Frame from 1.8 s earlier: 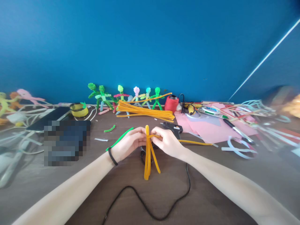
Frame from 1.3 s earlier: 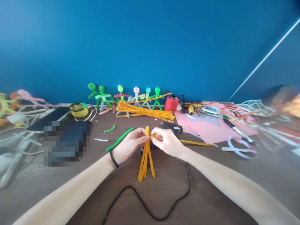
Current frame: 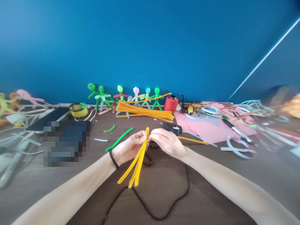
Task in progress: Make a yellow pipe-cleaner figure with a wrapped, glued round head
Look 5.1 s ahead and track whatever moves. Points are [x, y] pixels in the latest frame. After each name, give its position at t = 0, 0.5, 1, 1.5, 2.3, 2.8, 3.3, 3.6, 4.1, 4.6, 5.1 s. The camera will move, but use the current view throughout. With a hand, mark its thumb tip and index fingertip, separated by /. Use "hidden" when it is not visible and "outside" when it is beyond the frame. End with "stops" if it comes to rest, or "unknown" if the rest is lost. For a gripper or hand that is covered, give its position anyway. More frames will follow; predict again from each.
folded yellow pipe-cleaner bundle: [140, 157] [148, 154] [146, 150] [149, 132] [147, 122] [150, 142] [149, 150] [152, 155] [151, 152] [147, 151] [143, 152]
long yellow pipe cleaner: [180, 137] [180, 138] [186, 142] [188, 143] [186, 142] [193, 147] [186, 142] [183, 140] [184, 141] [184, 140] [180, 131]
left hand: [148, 140]/[148, 136] [151, 139]/[149, 135] [150, 140]/[149, 135] [148, 133]/[147, 132] [151, 138]/[141, 126] [148, 138]/[151, 137] [150, 133]/[148, 139] [155, 139]/[151, 136] [154, 139]/[148, 135] [149, 133]/[148, 134] [148, 133]/[148, 137]
right hand: [154, 140]/[148, 141] [153, 136]/[150, 139] [151, 135]/[152, 139] [152, 133]/[152, 136] [151, 135]/[151, 137] [152, 134]/[152, 136] [153, 134]/[150, 136] [153, 137]/[151, 139] [152, 135]/[153, 138] [152, 136]/[150, 133] [154, 136]/[149, 135]

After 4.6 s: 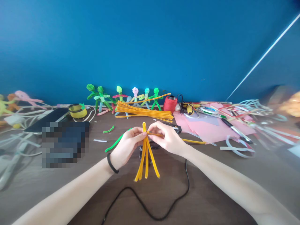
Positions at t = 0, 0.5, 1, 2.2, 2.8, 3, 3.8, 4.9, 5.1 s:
folded yellow pipe-cleaner bundle: [146, 151] [142, 152] [146, 152] [150, 146] [149, 133] [148, 126] [147, 122] [137, 127] [143, 155]
long yellow pipe cleaner: [183, 140] [179, 131] [179, 132] [182, 136] [183, 131] [179, 127] [181, 133] [180, 136] [180, 133]
left hand: [147, 133]/[147, 134] [147, 133]/[147, 137] [148, 135]/[147, 134] [148, 133]/[154, 143] [150, 133]/[157, 141] [154, 138]/[155, 137] [152, 138]/[149, 127] [146, 134]/[150, 143] [150, 140]/[151, 139]
right hand: [151, 136]/[149, 134] [153, 136]/[148, 136] [152, 135]/[150, 137] [153, 131]/[154, 135] [156, 136]/[153, 137] [154, 136]/[153, 138] [151, 131]/[154, 135] [153, 134]/[152, 137] [152, 135]/[152, 138]

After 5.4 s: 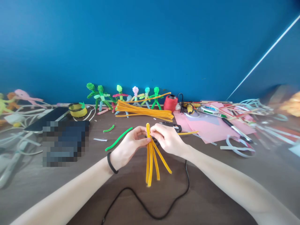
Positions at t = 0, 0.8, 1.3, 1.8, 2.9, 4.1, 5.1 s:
folded yellow pipe-cleaner bundle: [151, 154] [147, 145] [145, 146] [149, 152] [144, 146] [142, 146] [140, 152]
long yellow pipe cleaner: [180, 134] [186, 136] [197, 144] [173, 150] [174, 153] [174, 161] hidden
left hand: [152, 139]/[151, 133] [146, 137]/[149, 136] [151, 135]/[148, 132] [152, 135]/[148, 135] [150, 134]/[149, 136] [149, 135]/[145, 139] [146, 136]/[146, 136]
right hand: [152, 133]/[153, 137] [150, 135]/[152, 139] [150, 132]/[152, 135] [150, 133]/[153, 136] [152, 137]/[151, 137] [150, 139]/[153, 143] [149, 137]/[151, 142]

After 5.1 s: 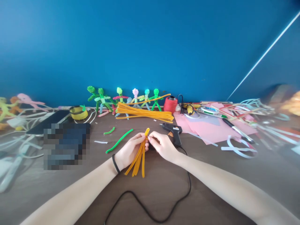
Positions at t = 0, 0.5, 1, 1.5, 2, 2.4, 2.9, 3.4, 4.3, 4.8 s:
folded yellow pipe-cleaner bundle: [140, 154] [141, 154] [140, 153] [142, 152] [141, 153] [145, 157] [144, 161] [141, 158] [148, 161] [149, 164]
left hand: [146, 138]/[146, 138] [147, 139]/[147, 138] [145, 135]/[148, 138] [149, 141]/[149, 135] [149, 141]/[148, 139] [152, 143]/[148, 145] [147, 144]/[147, 153] [147, 139]/[147, 143] [148, 140]/[147, 144] [148, 146]/[148, 148]
right hand: [149, 138]/[151, 144] [150, 139]/[151, 144] [149, 139]/[151, 144] [153, 137]/[151, 136] [152, 137]/[151, 138] [151, 137]/[151, 140] [151, 144]/[150, 145] [150, 139]/[147, 139] [150, 140]/[149, 141] [150, 144]/[150, 142]

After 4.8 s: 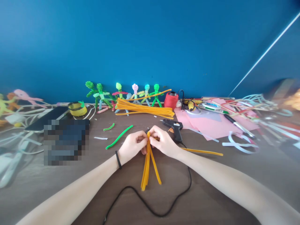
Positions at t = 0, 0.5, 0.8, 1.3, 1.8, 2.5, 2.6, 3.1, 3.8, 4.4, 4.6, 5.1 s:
long yellow pipe cleaner: [188, 150] [189, 150] [189, 151] [189, 151] [189, 151] [211, 156] [209, 155] [205, 153] stops
left hand: [148, 141]/[148, 143] [148, 140]/[147, 140] [146, 144]/[147, 143] [145, 144]/[146, 142] [145, 144]/[146, 144] [146, 141]/[146, 139] [146, 141]/[145, 139] [148, 140]/[146, 139] [146, 136]/[148, 138] [147, 134]/[151, 137] [147, 133]/[152, 138] [147, 134]/[154, 139]

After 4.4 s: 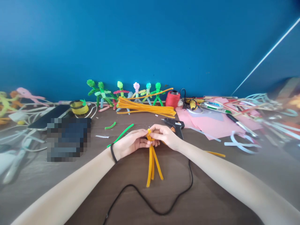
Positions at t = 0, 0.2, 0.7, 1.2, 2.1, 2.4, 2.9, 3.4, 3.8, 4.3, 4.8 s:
folded yellow pipe-cleaner bundle: [152, 157] [153, 157] [152, 157] [152, 156] [152, 154] [155, 154] [157, 155] [157, 156] [158, 156] [161, 154] [158, 155]
long yellow pipe cleaner: [209, 152] [209, 152] [210, 153] [209, 153] [201, 153] [203, 154] [203, 153] [199, 152] [197, 152] [194, 151] [192, 150]
left hand: [149, 132]/[153, 136] [148, 131]/[154, 136] [149, 132]/[156, 138] [148, 131]/[153, 137] [148, 134]/[146, 134] [150, 136]/[148, 134] [151, 136]/[149, 136] [148, 139]/[147, 136] [146, 142]/[146, 139] [151, 137]/[148, 136] [146, 141]/[145, 138]
right hand: [149, 135]/[149, 135] [149, 134]/[150, 135] [150, 134]/[150, 136] [150, 133]/[150, 135] [152, 134]/[153, 132] [152, 134]/[153, 134] [153, 136]/[153, 137] stops

